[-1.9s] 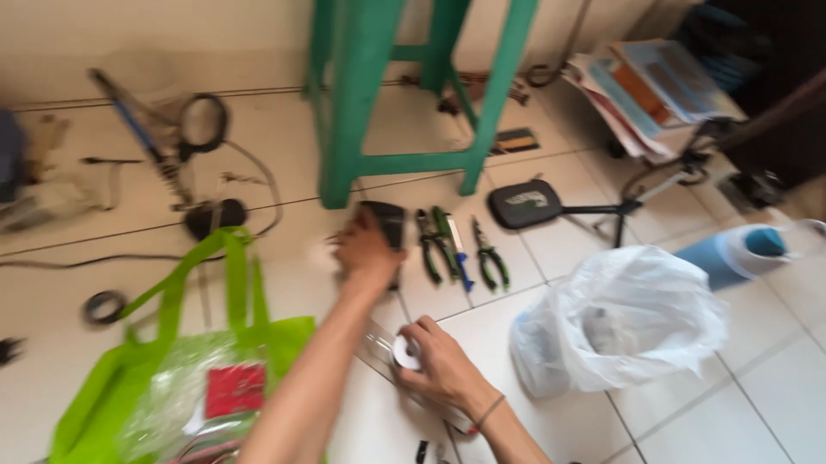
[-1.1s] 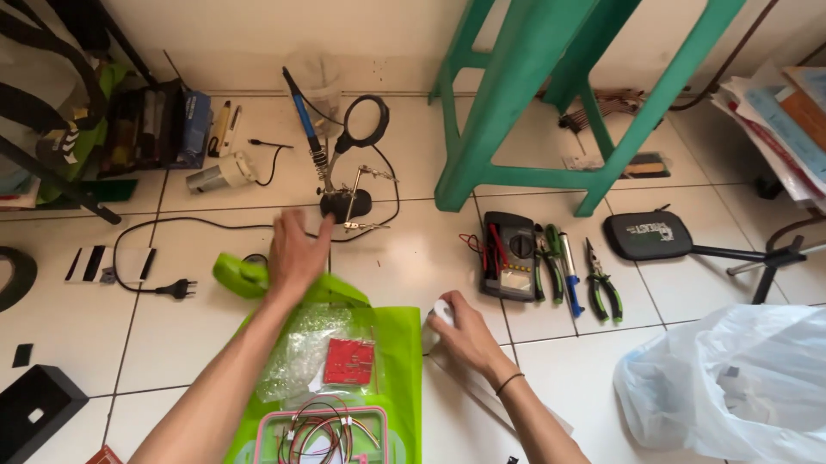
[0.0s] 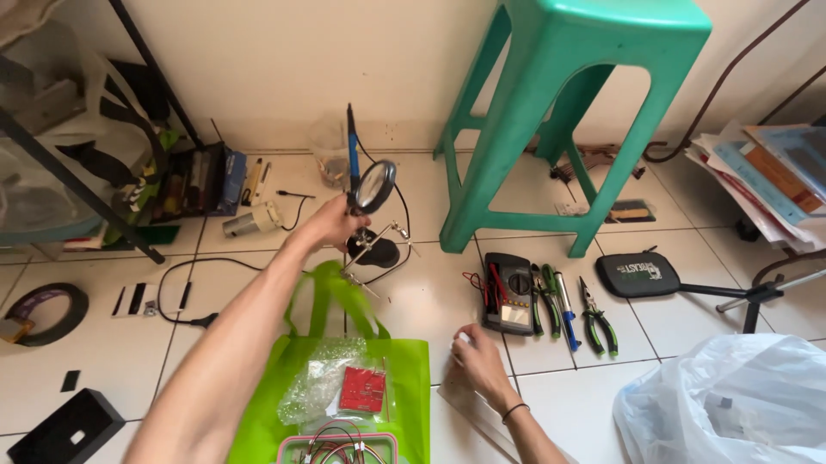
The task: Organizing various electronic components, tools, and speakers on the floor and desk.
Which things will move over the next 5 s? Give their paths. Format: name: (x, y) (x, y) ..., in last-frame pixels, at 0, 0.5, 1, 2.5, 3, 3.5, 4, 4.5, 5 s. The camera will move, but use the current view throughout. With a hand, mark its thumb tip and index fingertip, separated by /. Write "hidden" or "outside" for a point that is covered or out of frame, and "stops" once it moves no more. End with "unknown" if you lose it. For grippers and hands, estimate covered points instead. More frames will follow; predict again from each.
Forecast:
helping-hands magnifier stand with blue soldering iron: (366, 219) (382, 196) hidden hidden hidden hidden hidden hidden hidden
left hand: (366, 218)/(365, 209) (393, 184)/(396, 166) unknown
right hand: (456, 344)/(456, 339) (395, 354)/(403, 316) (279, 362)/(279, 304) outside unknown

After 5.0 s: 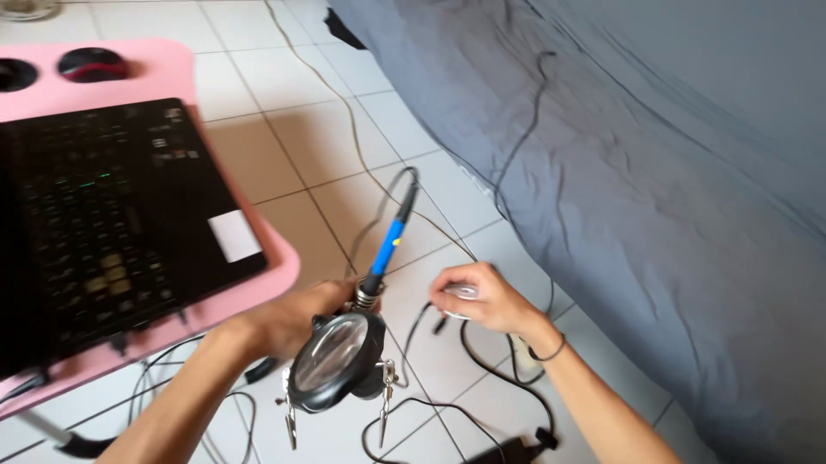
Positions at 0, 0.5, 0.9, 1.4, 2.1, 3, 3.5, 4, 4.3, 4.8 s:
helping-hands magnifier stand with blue soldering iron: (348, 348) (481, 377) outside outside outside outside stops
small white solder spool: (461, 294) outside outside outside outside outside outside outside outside outside
black power adapter brick: (501, 455) (501, 455) (501, 455) (501, 455) (501, 455) (489, 435) (465, 383) (457, 371) (440, 358) (429, 356)
cream power strip: (523, 351) (523, 351) (523, 351) (523, 351) (523, 351) (523, 351) (523, 351) (479, 266) stops
left hand: (356, 338)/(373, 294) (510, 375)/(524, 374) outside outside outside outside/(523, 438) (474, 407)/(495, 375) (465, 402)/(484, 370) (457, 389)/(477, 361) outside
right hand: (442, 291)/(441, 295) outside outside outside outside outside outside (494, 325)/(513, 313) (468, 457)/outside outside

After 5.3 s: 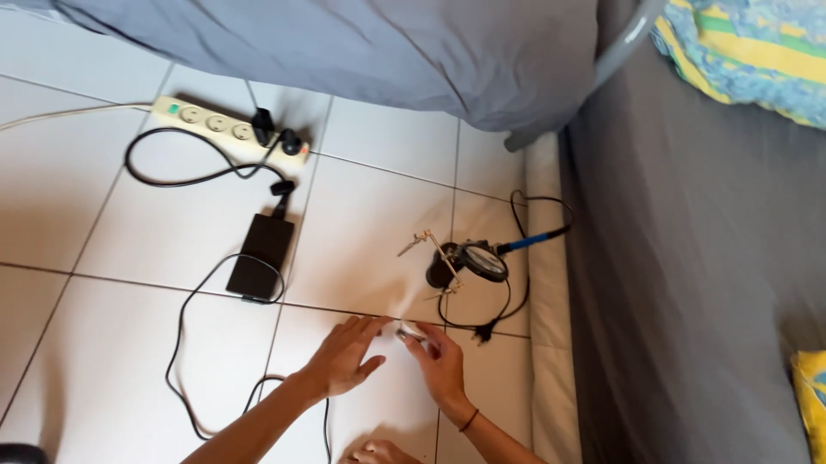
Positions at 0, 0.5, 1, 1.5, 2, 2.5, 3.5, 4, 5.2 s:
left hand: (381, 358)/(388, 324) (381, 350)/(390, 314) (319, 375)/(321, 354) outside outside outside outside outside outside
right hand: (407, 343)/(417, 325) (405, 340)/(408, 329) (347, 335)/(349, 359) outside outside outside outside unknown

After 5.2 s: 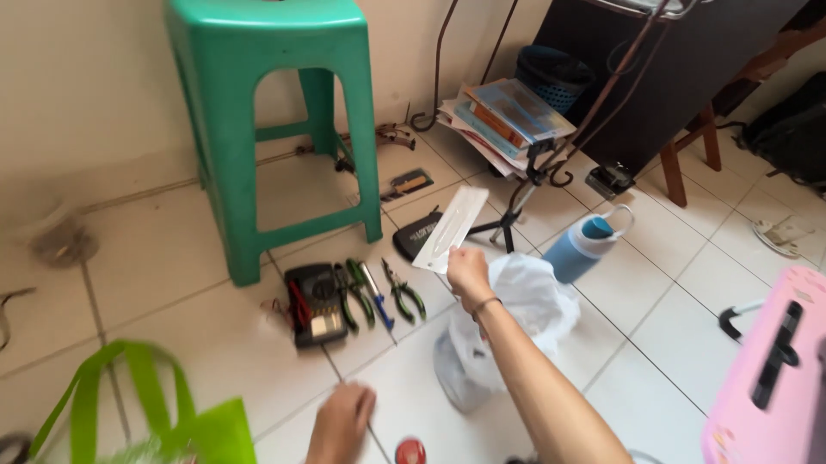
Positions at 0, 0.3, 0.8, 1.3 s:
long flat clear plastic and cardboard package: (450, 229) (429, 200) (426, 208) (426, 208)
left hand: (374, 388)/(369, 393) (382, 395)/(374, 400) (380, 403)/(373, 403) outside
right hand: (448, 246)/(448, 269) (433, 209)/(428, 228) (405, 274)/(399, 269) (431, 380)/(438, 403)

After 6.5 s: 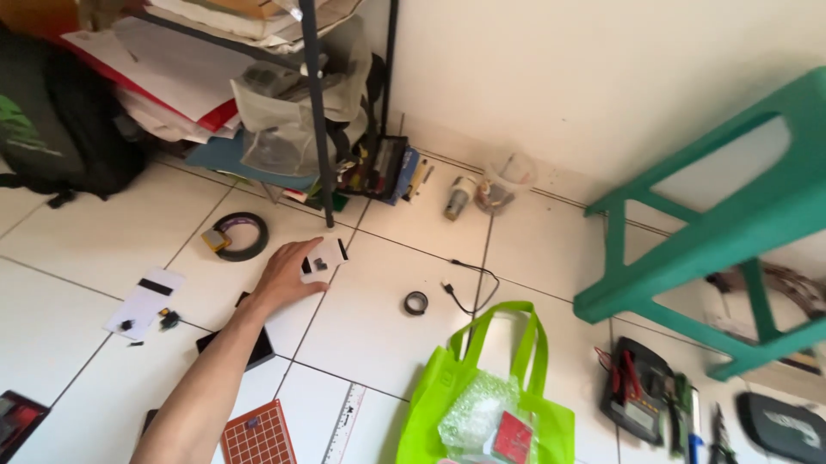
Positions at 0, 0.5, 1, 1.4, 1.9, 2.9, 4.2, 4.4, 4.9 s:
white card with black components: (323, 259) (341, 294) (296, 307) stops
short black cable: (483, 286) (483, 286) (483, 286) (483, 286) (483, 286) (483, 294) (480, 164) (486, 128) (480, 125)
left hand: (325, 288)/(318, 235) (332, 322)/(329, 295) (364, 363)/(356, 347) outside outside/(396, 438) (482, 306)/(467, 281) (471, 156)/(480, 157) (472, 129)/(480, 126) (465, 123)/(478, 129)

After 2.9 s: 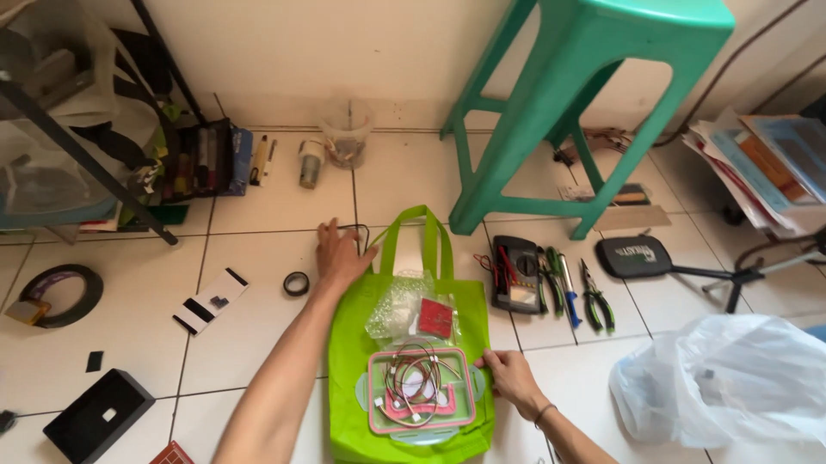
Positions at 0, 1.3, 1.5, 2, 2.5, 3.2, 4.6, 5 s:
short black cable: (356, 233) (346, 107) (342, 67) (330, 63) (345, 74) (332, 39) (341, 73) (351, 78)
left hand: (372, 248)/(352, 228) (341, 103)/(350, 102) (333, 74)/(341, 69) (321, 68)/(336, 72) (323, 55)/(341, 66) (329, 57)/(328, 39) (336, 70)/(338, 91) (337, 68)/(340, 90)
right hand: (486, 353)/(477, 372) (475, 328)/(465, 343) (481, 333)/(473, 346) (481, 325)/(474, 338) (480, 322)/(472, 335) (477, 319)/(471, 334) (472, 306)/(464, 323) (473, 305)/(465, 323)

